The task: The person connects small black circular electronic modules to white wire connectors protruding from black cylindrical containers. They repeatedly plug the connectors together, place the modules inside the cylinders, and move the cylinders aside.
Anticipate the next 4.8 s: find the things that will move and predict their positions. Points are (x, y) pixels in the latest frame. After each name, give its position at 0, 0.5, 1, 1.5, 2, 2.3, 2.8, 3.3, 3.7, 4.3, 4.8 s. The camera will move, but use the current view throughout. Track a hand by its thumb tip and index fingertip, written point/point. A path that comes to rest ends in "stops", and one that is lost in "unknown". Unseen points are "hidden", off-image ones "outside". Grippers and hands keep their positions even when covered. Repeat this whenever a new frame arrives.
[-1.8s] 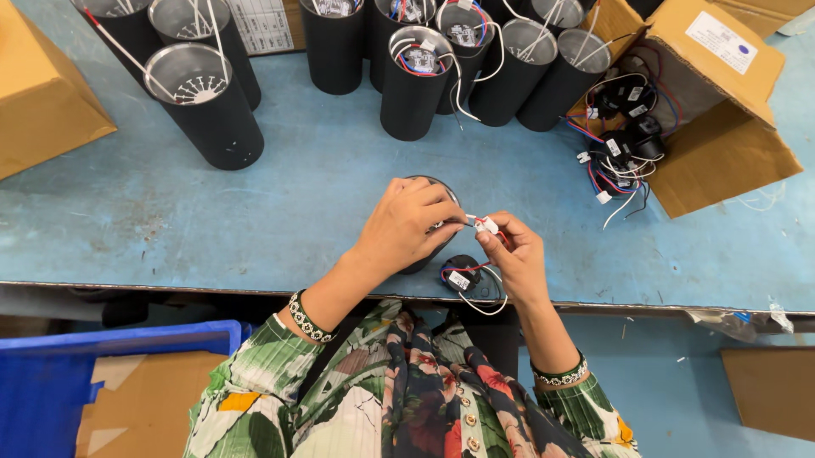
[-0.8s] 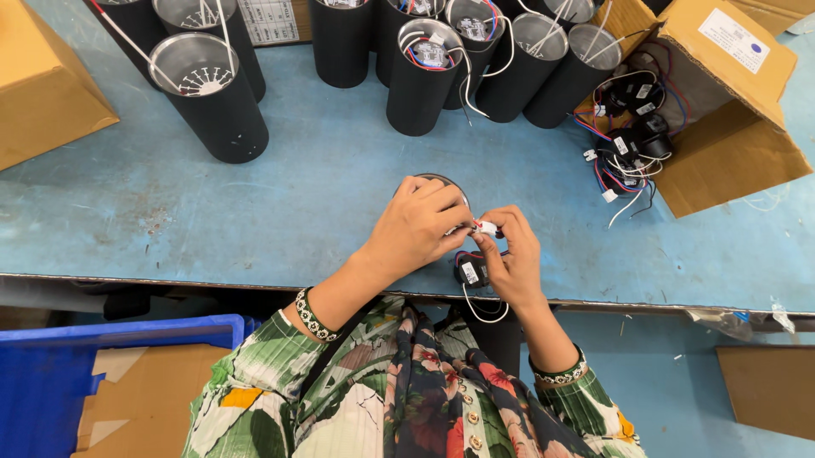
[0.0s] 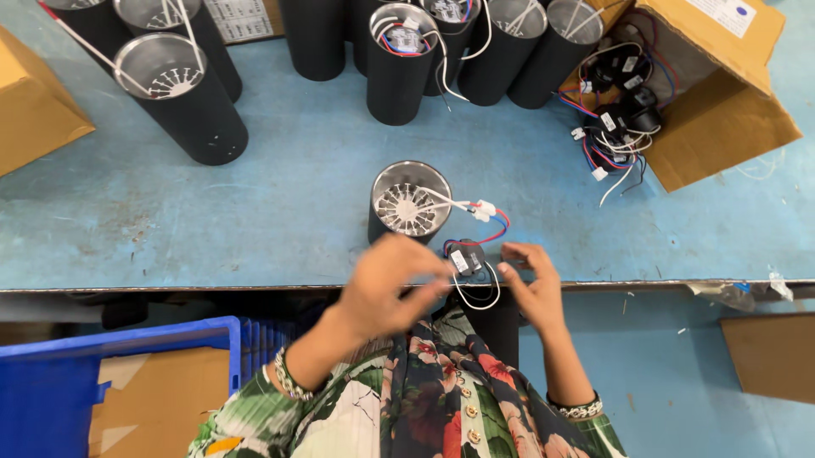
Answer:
black round module with wires: (465, 260) (493, 286) (497, 275) (502, 260) (526, 237) (518, 257) (505, 289) (494, 272) (491, 190) (529, 154) (493, 144)
left hand: (447, 284)/(446, 270) (510, 267)/(532, 249) (495, 266)/(501, 264) (537, 241)/(513, 215) (519, 284)/(525, 274) (498, 305)/(504, 293) (492, 288)/(488, 267) (505, 232)/(516, 220) (452, 200)/(478, 166) (488, 184)/(502, 157) (454, 173)/(455, 144)
right hand: (499, 264)/(506, 242) (466, 284)/(486, 249) (506, 257)/(504, 235) (526, 271)/(541, 231) (499, 247)/(503, 238) (506, 252)/(511, 239) (506, 250)/(511, 228) (489, 265)/(513, 214) (456, 207)/(522, 158) (492, 178)/(541, 134) (485, 165)/(503, 117)

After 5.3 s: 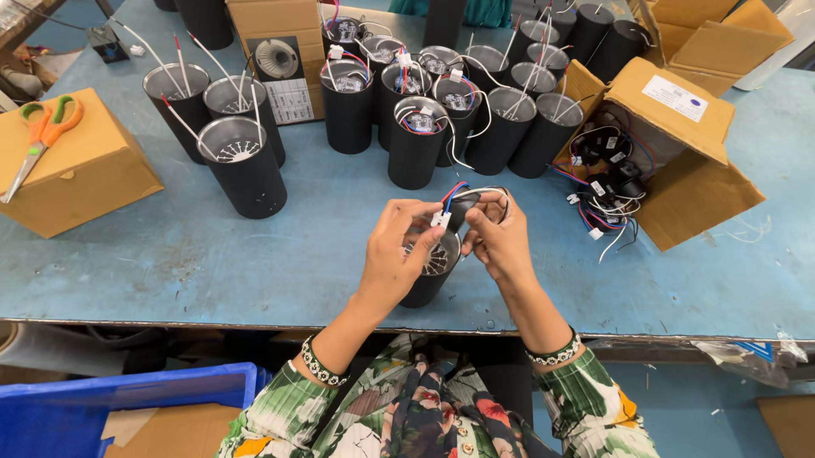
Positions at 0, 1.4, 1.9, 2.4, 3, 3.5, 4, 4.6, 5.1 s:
black cylindrical container: (427, 267) (427, 267) (427, 267) (414, 268) (419, 266) (409, 262) (410, 259) (376, 223) (345, 136)
black round module with wires: (463, 210) (413, 256) (408, 254) (412, 249) (408, 260) (398, 257) (402, 247) (365, 160) (345, 113)
left hand: (440, 230)/(437, 207) (411, 251)/(429, 246) (412, 248)/(431, 241) (415, 235)/(420, 228) (430, 302)/(432, 231) (423, 297)/(423, 229) (419, 299)/(422, 227) (380, 205)/(363, 182) (368, 138)/(340, 104)
right hand: (469, 209)/(481, 201) (458, 274)/(476, 266) (435, 291)/(452, 288) (437, 282)/(453, 277) (449, 295)/(452, 270) (513, 379)/(501, 381) (529, 406)/(516, 401) (507, 285)/(507, 279) (500, 288)/(501, 284)

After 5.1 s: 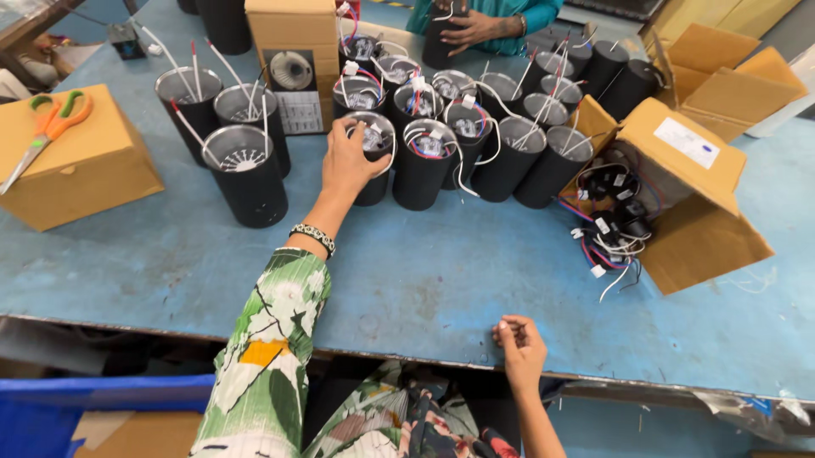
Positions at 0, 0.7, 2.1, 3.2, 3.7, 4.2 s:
black cylindrical container: (367, 158) (371, 146) (391, 166) stops
black round module with wires: (369, 136) (377, 126) (396, 146) stops
black cylindrical container: (247, 176) (247, 176) (387, 279) (427, 271) (420, 294) (386, 281)
bunch of black wired modules: (615, 235) (615, 235) (615, 235) (617, 240) (628, 305) (564, 235)
left hand: (389, 160)/(365, 125) (390, 153)/(377, 116) (390, 319)/(380, 306) (441, 297)/(429, 290) (438, 322)/(422, 307) (408, 304)/(390, 296)
right hand: (503, 323)/(504, 319) (492, 326)/(493, 328) (476, 312)/(476, 314) (587, 251)/(608, 235) (603, 307)/(637, 288) (548, 258)/(572, 240)

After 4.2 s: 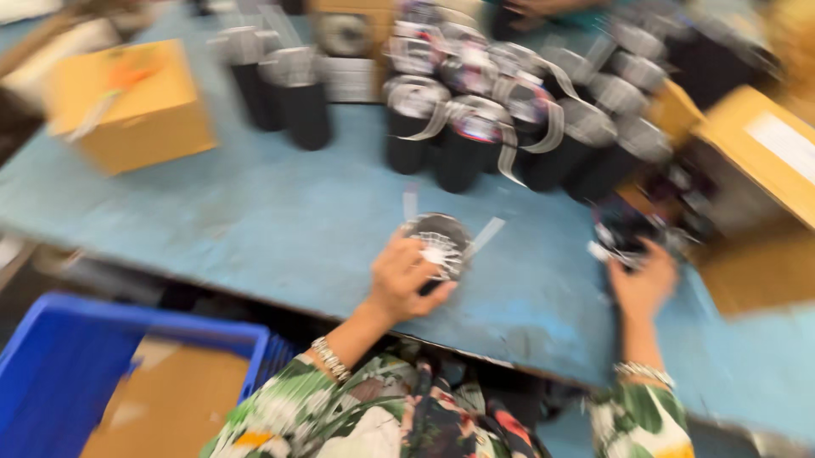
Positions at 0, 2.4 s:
black cylindrical container: (433, 254) (454, 243)
left hand: (451, 282)/(434, 270) (453, 331)/(449, 295)

